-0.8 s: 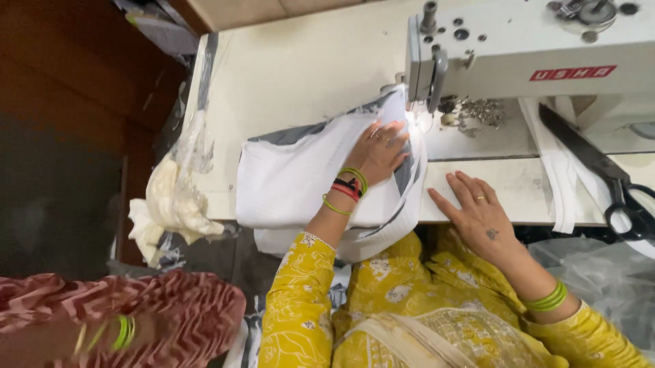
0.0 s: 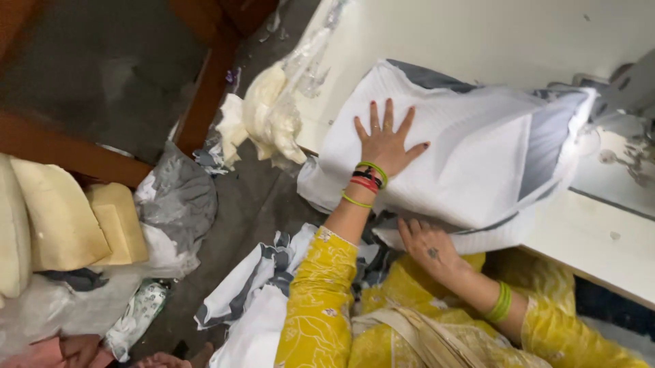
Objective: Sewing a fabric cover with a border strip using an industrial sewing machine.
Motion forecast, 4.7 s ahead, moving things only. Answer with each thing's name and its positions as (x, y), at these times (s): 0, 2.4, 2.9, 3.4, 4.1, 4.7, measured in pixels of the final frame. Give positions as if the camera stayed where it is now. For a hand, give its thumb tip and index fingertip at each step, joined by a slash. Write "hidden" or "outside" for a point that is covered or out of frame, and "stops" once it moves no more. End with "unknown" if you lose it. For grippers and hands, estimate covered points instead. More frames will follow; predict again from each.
white and grey fabric cover with border strip: (450, 158) (449, 142) (445, 146) (495, 181) (437, 162) (450, 169)
left hand: (427, 145)/(410, 107) (462, 83)/(445, 47) (460, 86)/(443, 51) (469, 105)/(454, 64) (429, 96)/(428, 83) (440, 129)/(432, 113)

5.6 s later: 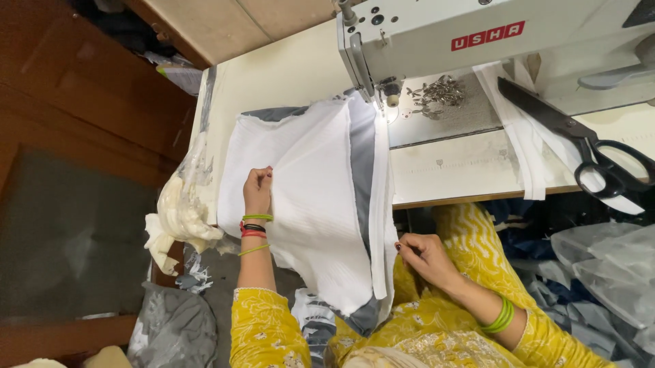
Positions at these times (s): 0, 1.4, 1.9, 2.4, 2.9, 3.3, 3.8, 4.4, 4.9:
white and grey fabric cover with border strip: (312, 202) (305, 203) (310, 203) (316, 203) (313, 194) (311, 187) (312, 175) stops
left hand: (270, 174)/(270, 175) (276, 176)/(271, 176) (382, 200)/(384, 180) (394, 215)/(398, 189) (391, 201)/(395, 177) (387, 185)/(391, 162) (386, 163)/(391, 143) (327, 182)/(305, 164) (308, 186)/(293, 167)
right hand: (399, 245)/(405, 255) (389, 245)/(395, 248) (397, 249)/(402, 253) (410, 248)/(413, 253) (414, 245)/(412, 244) (419, 244)/(417, 241) (422, 243)/(418, 241) (421, 245)/(418, 234) (415, 253)/(415, 244)

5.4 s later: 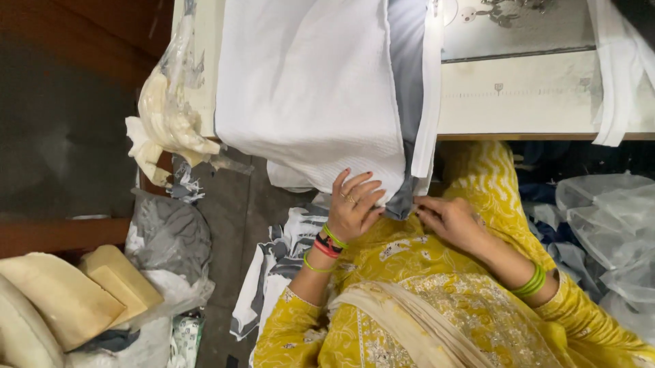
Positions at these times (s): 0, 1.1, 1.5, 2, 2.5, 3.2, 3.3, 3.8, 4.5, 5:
white and grey fabric cover with border strip: (327, 82) (327, 112) (310, 111) (305, 114) (308, 111) (312, 101) (313, 100) (313, 99) (313, 99) (317, 87)
left hand: (380, 206)/(380, 189) (385, 248)/(380, 246) (399, 249)/(390, 231) (383, 235)/(387, 236) (388, 235)/(386, 228) (363, 229)/(369, 227) (366, 229)/(370, 229) (364, 235)/(374, 232) (369, 235)/(378, 234) (413, 204)/(407, 194)
right hand: (419, 214)/(414, 202) (412, 238)/(413, 228) (409, 235)/(402, 230) (399, 240)/(398, 233) (401, 237)/(397, 233) (420, 172)/(412, 165) (419, 168)/(412, 162) (411, 165)/(417, 162) (413, 163)/(412, 161) (416, 165)/(421, 165)

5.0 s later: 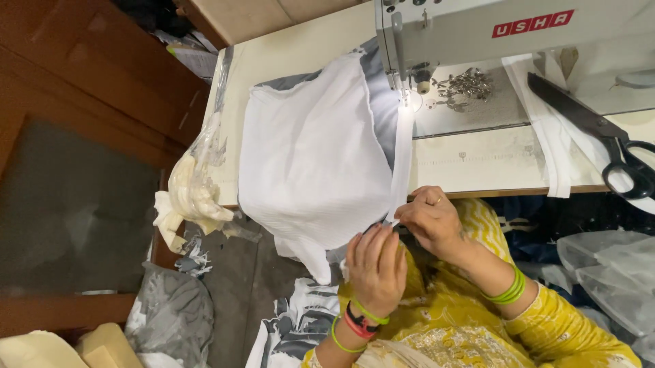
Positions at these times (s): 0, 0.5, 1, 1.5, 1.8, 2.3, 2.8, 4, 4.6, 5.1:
white and grey fabric cover with border strip: (322, 158) (328, 158) (322, 157) (322, 154) (318, 156) (319, 157) (317, 146) (305, 135) (307, 132) (313, 135)
left hand: (399, 250)/(391, 239) (387, 222)/(392, 214) (403, 225)/(412, 216) (393, 228)/(402, 220) (400, 233)/(406, 226) (402, 234)/(408, 230) (398, 213)/(404, 207) (406, 193)/(405, 193) (394, 191)/(400, 183) (398, 186)/(402, 179)
right hand: (403, 220)/(405, 218) (405, 223)/(407, 219) (382, 235)/(376, 229) (384, 242)/(377, 232) (385, 249)/(379, 240) (409, 189)/(402, 170) (413, 183)/(402, 166) (323, 182)/(305, 167) (323, 137)/(308, 124) (425, 154)/(409, 139)

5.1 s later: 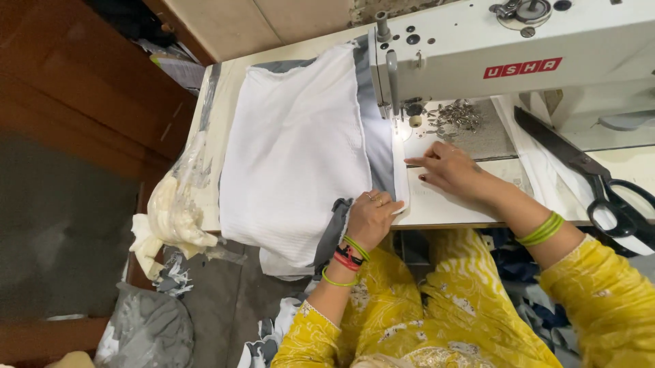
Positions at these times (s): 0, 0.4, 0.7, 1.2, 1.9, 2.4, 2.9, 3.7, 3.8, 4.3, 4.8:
white and grey fabric cover with border strip: (307, 158) (306, 158) (304, 155) (300, 149) (295, 142) (291, 143) (288, 144) (285, 148) stops
large black tailor's scissors: (583, 167) (583, 167) (583, 167) (583, 167) (583, 167) (583, 167) (583, 167) (596, 175) (597, 172) (491, 225) (422, 214)
left hand: (396, 212)/(400, 205) (396, 209)/(400, 203) (393, 200)/(398, 194) (391, 179)/(396, 173) (388, 154)/(393, 152) (384, 152)/(392, 149) (392, 143)/(394, 140) (385, 144)/(382, 147) (384, 146)/(381, 149) stops
right hand: (422, 178)/(406, 162) (410, 173)/(400, 160) (411, 174)/(398, 163) (413, 172)/(401, 164) (417, 156)/(412, 144) (419, 160)/(414, 152) (518, 199)/(515, 183) (620, 207)/(627, 189) (618, 210)/(633, 191) (536, 234)/(514, 254) (451, 215)/(433, 238)

